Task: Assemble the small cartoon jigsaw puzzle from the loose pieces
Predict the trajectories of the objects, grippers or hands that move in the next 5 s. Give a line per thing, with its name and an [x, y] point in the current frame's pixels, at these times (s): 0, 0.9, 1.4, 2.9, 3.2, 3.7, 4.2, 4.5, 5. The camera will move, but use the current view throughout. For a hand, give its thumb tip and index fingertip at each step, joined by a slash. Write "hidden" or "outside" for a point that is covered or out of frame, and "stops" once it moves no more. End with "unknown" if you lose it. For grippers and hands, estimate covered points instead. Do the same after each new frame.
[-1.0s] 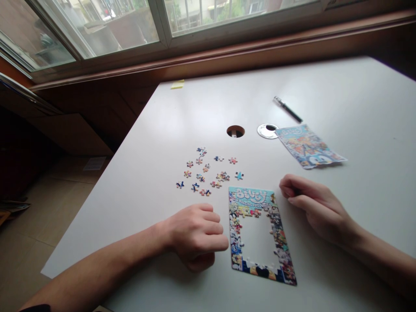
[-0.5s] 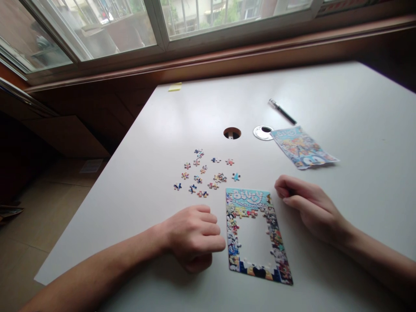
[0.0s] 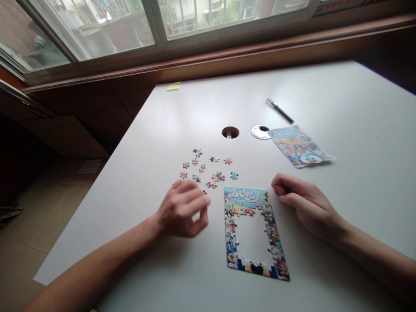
orange and blue patterned puzzle piece: [195, 161] hidden hidden [261, 198] [262, 199] [259, 213] hidden hidden hidden
left hand: [203, 206]/[204, 209] [246, 209]/[243, 205] [256, 214]/[254, 212] [259, 201]/[262, 197] [267, 207]/[257, 191] [256, 213]/[258, 210] stops
right hand: [281, 195]/[287, 198] [284, 194]/[287, 195] [273, 198]/[274, 197] [264, 203]/[261, 196] [267, 198]/[265, 194] [270, 192]/[266, 189] [263, 199]/[260, 197] stops

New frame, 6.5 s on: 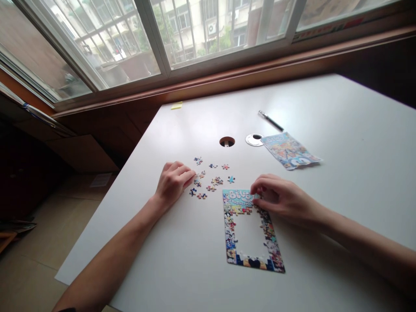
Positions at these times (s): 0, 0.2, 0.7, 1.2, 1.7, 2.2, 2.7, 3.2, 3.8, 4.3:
yellowish puzzle piece: [214, 182] [214, 182] [214, 182] [209, 190] [205, 186] [206, 188] [252, 211] [253, 212] stops
left hand: [193, 177]/[193, 178] [190, 176]/[194, 177] [188, 176]/[192, 175] [204, 192]/[212, 186] [202, 185]/[208, 183] [205, 185]/[206, 185] [255, 213]/[255, 210] [253, 214]/[255, 213] [246, 221]/[256, 215] [253, 232]/[258, 221]

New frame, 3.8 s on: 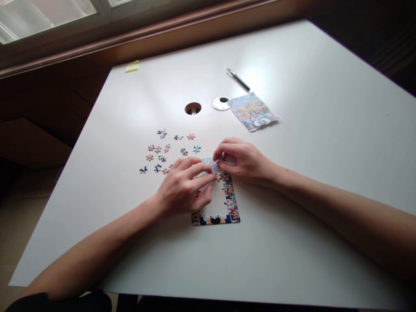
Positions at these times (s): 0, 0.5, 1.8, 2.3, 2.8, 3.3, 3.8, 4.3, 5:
left hand: [209, 186]/[217, 180] [215, 195]/[220, 184] [196, 203]/[198, 179] [194, 202]/[202, 181] [195, 203]/[201, 181] [128, 149]/[126, 153] [136, 159]/[134, 161] [132, 161]/[127, 164] [127, 160]/[124, 164]
right hand: [221, 163]/[216, 162] [221, 162]/[216, 162] [219, 173]/[211, 166] [218, 172]/[209, 165] [218, 173]/[210, 162] [219, 155]/[219, 155] stops

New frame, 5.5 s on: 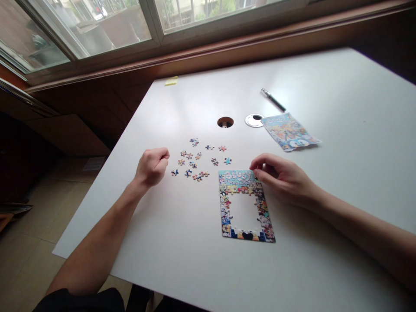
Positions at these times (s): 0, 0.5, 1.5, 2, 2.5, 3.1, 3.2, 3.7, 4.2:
dark multicolored puzzle piece: [196, 178] [196, 178] [215, 188] [234, 196] stops
left hand: [164, 161]/[161, 164] [172, 167]/[173, 170] [209, 188]/[209, 187] [231, 197]/[227, 193] [227, 200]/[232, 198] [221, 197]/[221, 196] [221, 200]/[225, 198] [223, 204]/[230, 200] [222, 205]/[230, 198]
right hand: [253, 172]/[251, 171] [253, 172]/[252, 171] [253, 172]/[251, 172] [252, 174]/[249, 173] [253, 175]/[250, 174] [254, 175]/[251, 175] [253, 177]/[250, 175] [248, 202]/[238, 200] [251, 192]/[243, 191]

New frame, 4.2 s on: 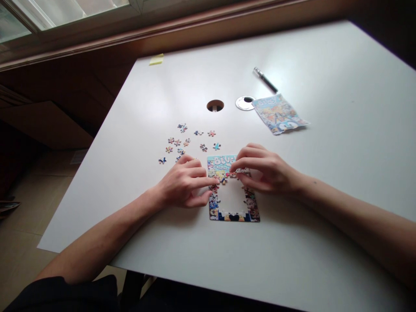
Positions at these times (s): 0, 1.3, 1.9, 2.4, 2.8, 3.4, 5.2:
left hand: [210, 190]/[219, 184] [205, 187]/[209, 186] [206, 187]/[214, 183] [207, 187]/[217, 184] [206, 187]/[218, 183] [208, 190]/[222, 181] [210, 193]/[221, 178]
right hand: [239, 176]/[231, 175] [241, 173]/[235, 176] [238, 178]/[235, 178] [230, 178]/[230, 179] stops

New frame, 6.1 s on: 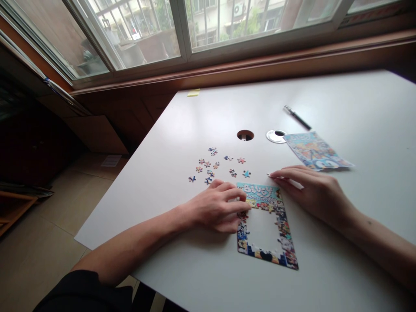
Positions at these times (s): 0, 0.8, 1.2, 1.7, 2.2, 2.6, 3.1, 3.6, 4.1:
dark multicolored puzzle piece: [270, 176] [279, 173] [276, 173] [274, 173] [277, 176] stops
pink-red puzzle piece: [241, 160] [241, 160] [241, 160] [241, 160] [243, 160] [249, 169] [258, 201] [258, 198] [261, 202]
left hand: [239, 218]/[250, 210] [214, 168]/[217, 166] [216, 170]/[218, 171] [218, 170]/[221, 171] [242, 159]/[246, 162] [249, 172]/[252, 168] [262, 206]/[259, 198] [262, 199]/[253, 200] [266, 206]/[256, 208]
right hand: [281, 180]/[273, 178] [286, 175]/[279, 176] [281, 177]/[273, 177] [280, 177]/[272, 176] [285, 179]/[278, 178] [283, 182]/[278, 181] [268, 206]/[265, 205] stops

